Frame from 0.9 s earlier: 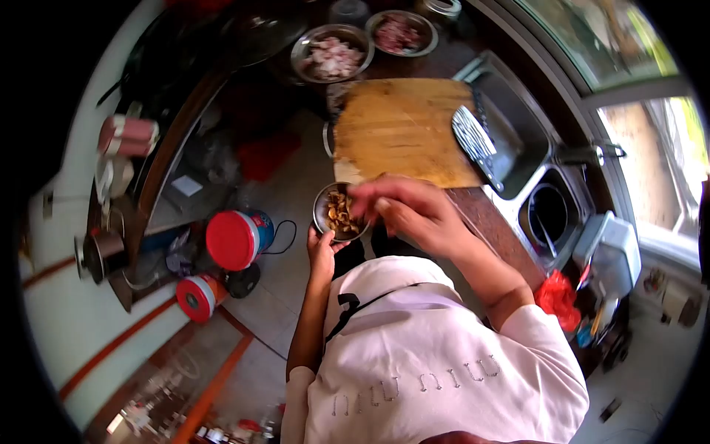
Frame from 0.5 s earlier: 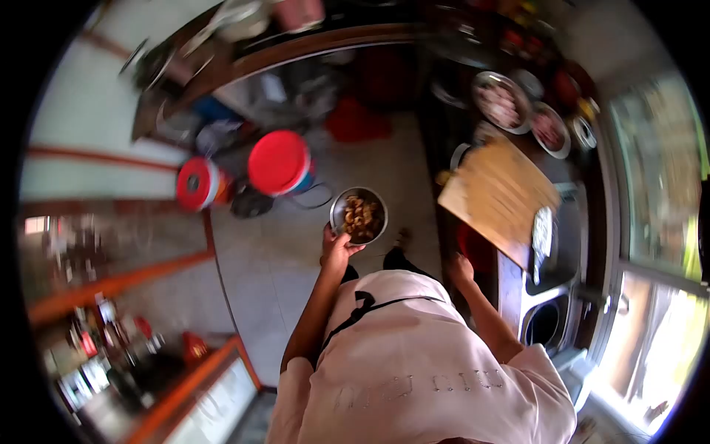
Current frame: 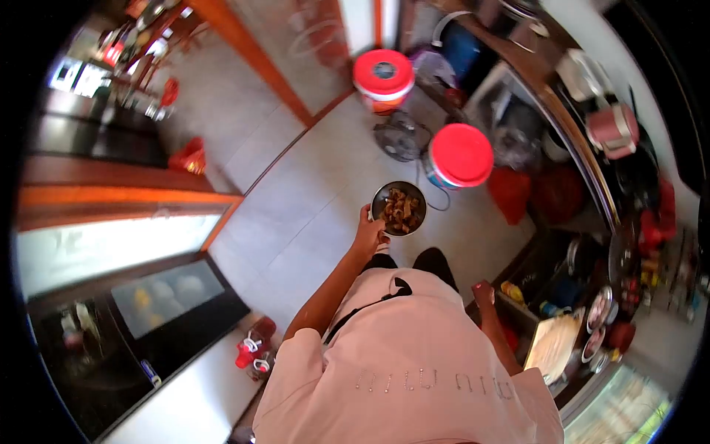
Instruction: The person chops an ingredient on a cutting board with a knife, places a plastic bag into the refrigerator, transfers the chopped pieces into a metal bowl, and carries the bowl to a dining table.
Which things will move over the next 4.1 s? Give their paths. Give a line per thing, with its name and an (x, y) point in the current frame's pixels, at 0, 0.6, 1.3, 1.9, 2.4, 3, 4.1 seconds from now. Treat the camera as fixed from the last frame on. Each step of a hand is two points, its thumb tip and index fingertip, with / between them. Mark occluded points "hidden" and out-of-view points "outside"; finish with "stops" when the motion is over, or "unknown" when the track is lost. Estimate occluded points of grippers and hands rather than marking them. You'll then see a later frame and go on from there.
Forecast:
small metal bowl of chopped food: (398, 209) (243, 181) (163, 122) (147, 83) (142, 53) (147, 29) (149, 23)
left hand: (382, 224)/(374, 206) (239, 193)/(235, 198) (159, 130)/(158, 137) (144, 87)/(143, 91) (138, 57)/(138, 61) (142, 32)/(143, 37) (146, 24)/(145, 29)
right hand: (473, 286)/(475, 287) (379, 142)/(378, 140) (237, 76)/(243, 75) (209, 50)/(212, 50) (197, 40)/(200, 40) (175, 14)/(175, 15) (147, 4)/(148, 2)

